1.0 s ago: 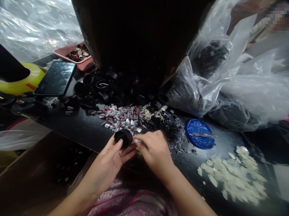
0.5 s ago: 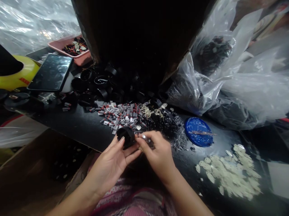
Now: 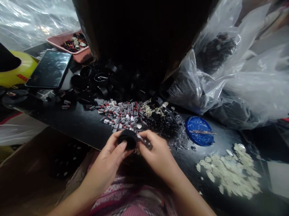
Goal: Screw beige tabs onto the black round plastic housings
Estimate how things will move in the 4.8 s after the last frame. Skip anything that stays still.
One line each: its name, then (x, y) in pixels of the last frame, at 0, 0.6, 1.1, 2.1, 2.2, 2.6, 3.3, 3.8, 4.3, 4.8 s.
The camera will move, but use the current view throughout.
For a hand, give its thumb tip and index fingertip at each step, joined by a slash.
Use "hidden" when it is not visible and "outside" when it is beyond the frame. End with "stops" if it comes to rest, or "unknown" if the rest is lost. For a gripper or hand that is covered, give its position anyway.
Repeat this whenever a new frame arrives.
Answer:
black round plastic housing: (128, 140) (127, 127) (133, 149) hidden hidden hidden (166, 147) (169, 147) (167, 148) (165, 153)
small black screwdriver with silver cap: (145, 142) (159, 133) (159, 151) (210, 132) (209, 132) (207, 133) (215, 148) (204, 152) (202, 157) (197, 163)
small gray and red plastic latch: hidden hidden hidden hidden hidden hidden (197, 143) (184, 143) (181, 146) hidden
left hand: (124, 138)/(126, 132) (127, 127)/(129, 123) (131, 150)/(132, 144) unknown
right hand: (139, 140)/(136, 137) (146, 130)/(146, 131) (148, 150)/(147, 150) (206, 130)/(205, 132) (205, 130)/(205, 131) (204, 131)/(204, 132) (202, 142)/(200, 146) (190, 144)/(189, 146) (186, 149)/(187, 150) (182, 165)/(176, 153)

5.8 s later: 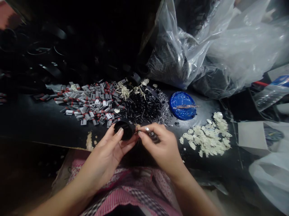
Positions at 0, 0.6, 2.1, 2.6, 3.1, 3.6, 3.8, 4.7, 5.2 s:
black round plastic housing: (124, 130) (128, 132) (127, 147) (123, 141) (122, 143) (123, 138) (136, 144) (132, 138) (142, 135)
small black screwdriver with silver cap: (153, 135) (157, 138) (155, 148) (147, 143) (148, 150) (159, 134) (158, 128) (158, 142) (155, 146)
left hand: (124, 127)/(127, 123) (127, 130)/(131, 127) (127, 141)/(132, 138) (123, 136)/(125, 133) (121, 136)/(124, 134) (125, 142)/(125, 135) (135, 144)/(137, 139) (130, 137)/(132, 131) (142, 143)/(141, 133)
right hand: (141, 133)/(139, 133) (145, 135)/(141, 132) (137, 149)/(140, 148) (141, 150)/(139, 141) (142, 155)/(134, 145) (153, 138)/(150, 136) (153, 128)/(154, 131) (146, 140)/(145, 141) (148, 140)/(145, 142)

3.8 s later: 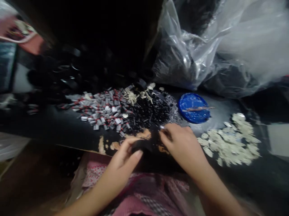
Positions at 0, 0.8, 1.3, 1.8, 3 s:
black round plastic housing: (143, 148) (139, 142) (148, 139) hidden (150, 140)
small black screwdriver with silver cap: (166, 132) (165, 146) (162, 150) (166, 155) (164, 155)
left hand: (142, 149)/(143, 143) (137, 141)/(138, 135) (149, 148)/(148, 137) unknown
right hand: (160, 132)/(162, 135) (152, 144)/(151, 145) (155, 144)/(152, 146) (168, 149)/(162, 147) (160, 149)/(154, 149)

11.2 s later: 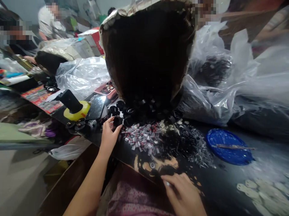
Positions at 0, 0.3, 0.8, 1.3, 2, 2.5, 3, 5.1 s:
black round plastic housing: (117, 122) (152, 160) (154, 168) (141, 153) (150, 154) (154, 146) (155, 151) hidden
small black screwdriver with silver cap: (172, 188) (173, 174) (172, 167) (164, 157) (181, 137) (167, 138) (171, 142) (270, 158)
left hand: (121, 125)/(116, 117) (151, 165)/(147, 148) (153, 171)/(155, 157) (141, 153)/(142, 150) (150, 151)/(150, 146) (155, 143)/(155, 140) (155, 149)/(156, 145) unknown
right hand: (168, 184)/(163, 183) (161, 174)/(161, 166) (160, 165)/(158, 160) (157, 157)/(157, 154) (180, 140)/(175, 133) (171, 141)/(163, 136) (172, 144)/(166, 144) (261, 154)/(260, 157)

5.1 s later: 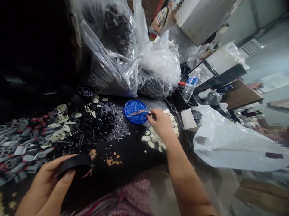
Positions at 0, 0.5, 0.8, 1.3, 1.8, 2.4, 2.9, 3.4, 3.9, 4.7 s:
black round plastic housing: hidden hidden hidden (96, 151) (94, 160) (70, 173) (66, 166) (61, 170) (70, 174) (69, 179)
small black screwdriver with silver cap: (152, 115) (150, 113) (154, 114) (131, 139) (124, 155) (102, 148) (104, 157) (103, 160) (101, 167) (98, 180)
right hand: (149, 114)/(149, 116) (148, 112)/(148, 113) (149, 114)/(150, 116) (118, 140)/(119, 141) (106, 163)/(103, 156) (96, 149)/(99, 149) (93, 160)/(89, 159) (90, 160)/(88, 159) (78, 171)/(73, 170) (87, 179)/(77, 178)

